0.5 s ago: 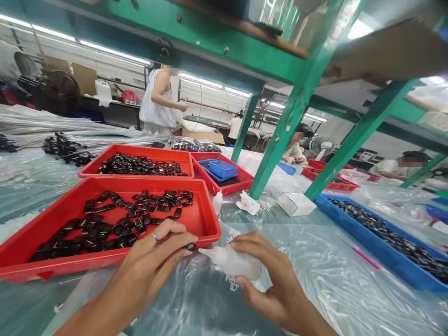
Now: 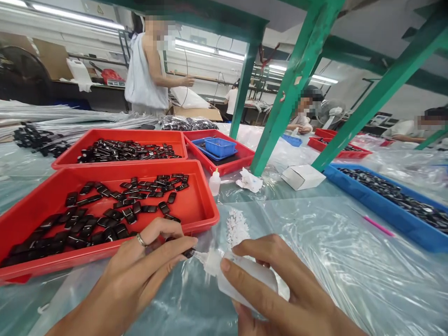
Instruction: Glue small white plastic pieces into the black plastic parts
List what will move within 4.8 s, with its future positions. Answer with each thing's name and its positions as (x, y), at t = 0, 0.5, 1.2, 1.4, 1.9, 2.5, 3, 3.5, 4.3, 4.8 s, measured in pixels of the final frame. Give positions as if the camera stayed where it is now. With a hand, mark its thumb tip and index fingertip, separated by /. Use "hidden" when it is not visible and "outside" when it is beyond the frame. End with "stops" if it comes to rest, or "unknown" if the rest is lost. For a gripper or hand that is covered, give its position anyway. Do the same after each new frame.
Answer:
translucent squeeze glue bottle: (242, 278) (247, 282) (268, 224) (257, 195) (256, 202) stops
black plastic shell: (189, 252) (192, 256) (189, 255) (186, 254) (145, 202) (148, 213) (175, 256) (173, 252) (174, 273) (180, 265)
white oval plastic cap: hidden hidden hidden hidden hidden (169, 259) (181, 256) (183, 249) (189, 258) (192, 262)
left hand: (173, 247)/(196, 239) (178, 254)/(200, 245) (179, 253)/(195, 246) (183, 250)/(194, 246) (147, 205)/(155, 196) (151, 215)/(158, 210) (179, 255)/(189, 257) (184, 255)/(183, 259) (194, 266)/(183, 277) (193, 265)/(190, 270)
right hand: (243, 292)/(221, 268) (249, 291)/(223, 275) (272, 230)/(265, 211) (257, 200)/(262, 188) (244, 215)/(241, 211) (172, 258)/(163, 263) (190, 264)/(184, 275) (231, 240)/(226, 247) (237, 240)/(236, 251) (214, 268)/(215, 271)

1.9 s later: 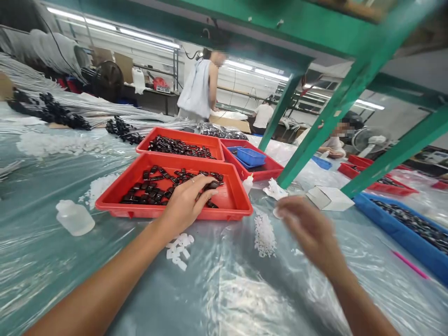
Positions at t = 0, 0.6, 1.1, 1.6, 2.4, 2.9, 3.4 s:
black plastic shell: (211, 186) (217, 192) (233, 223) (228, 222) (226, 237) (229, 235) (233, 242)
white oval plastic cap: hidden (227, 225) (244, 220) (234, 223) (235, 230) (236, 235) (246, 241)
left hand: (215, 187)/(217, 183) (218, 193)/(222, 192) (235, 224)/(243, 226) (238, 225)/(231, 230) (239, 236)/(229, 243) (239, 236)/(233, 241) (241, 247)/(239, 248)
right hand: (281, 210)/(277, 207) (228, 225)/(224, 226) (249, 227)/(248, 230) (261, 231)/(257, 235) (263, 235)/(261, 243) (254, 241)/(255, 243) (255, 244)/(252, 243)

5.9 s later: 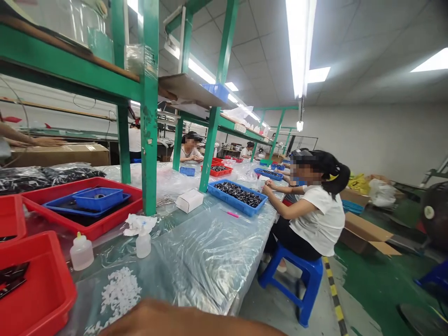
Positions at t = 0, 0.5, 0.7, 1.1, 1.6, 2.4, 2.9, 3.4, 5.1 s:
translucent squeeze glue bottle: (143, 245) (143, 245) (143, 245) (143, 245) (143, 245) (143, 245) (143, 245) (143, 245) outside

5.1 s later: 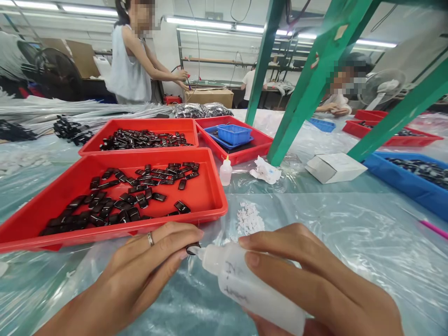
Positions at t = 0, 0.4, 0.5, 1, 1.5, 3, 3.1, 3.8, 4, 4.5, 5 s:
translucent squeeze glue bottle: (252, 283) (260, 281) (262, 281) (273, 278) (285, 276) (275, 190) stops
black plastic shell: (193, 248) (194, 249) (194, 249) (194, 249) (192, 244) (174, 213) (173, 215) (186, 245) (188, 242) (176, 248) (156, 270)
left hand: (175, 255)/(197, 234) (176, 256)/(197, 235) (177, 258)/(197, 236) (176, 255)/(195, 234) (176, 250)/(194, 231) (168, 216)/(180, 211) (169, 219)/(183, 214) (182, 249)/(199, 236) (187, 246)/(196, 248) (182, 252)/(186, 255) (174, 259)/(157, 291)

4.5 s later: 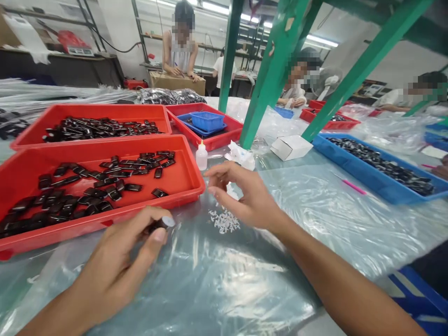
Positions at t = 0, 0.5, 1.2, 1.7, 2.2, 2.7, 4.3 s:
black plastic shell: (158, 225) (141, 247) (167, 232) (178, 234) (183, 244) (186, 250) (168, 233)
white oval plastic cap: (168, 221) (173, 225) (179, 229) (187, 230) (191, 240) (193, 246) hidden
left hand: (165, 226)/(169, 230) (158, 234)/(144, 265) (179, 231)/(176, 237) (184, 236)/(185, 235) (188, 249)/(189, 246) (188, 257)/(197, 251) (182, 229)/(169, 243)
right hand: (210, 192)/(201, 187) (215, 209)/(215, 220) (213, 209)/(211, 218) (184, 231)/(191, 231) (188, 244)/(191, 239) (184, 250)/(193, 241) (258, 154)/(259, 152)

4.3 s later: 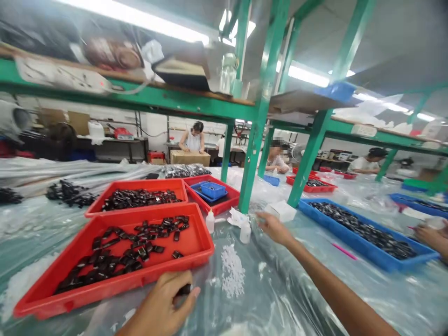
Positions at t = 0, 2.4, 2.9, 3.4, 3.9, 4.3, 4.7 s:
translucent squeeze glue bottle: (245, 232) (245, 232) (245, 232) (245, 232) (245, 232) (245, 232) (232, 233)
black plastic shell: (183, 291) (321, 315) hidden hidden hidden hidden hidden
right hand: (250, 219)/(251, 216) (320, 310)/(316, 304) (390, 195)/(377, 190) (226, 317)/(231, 318) (213, 267)/(211, 277) (248, 224)/(248, 217) (230, 240)/(230, 233)

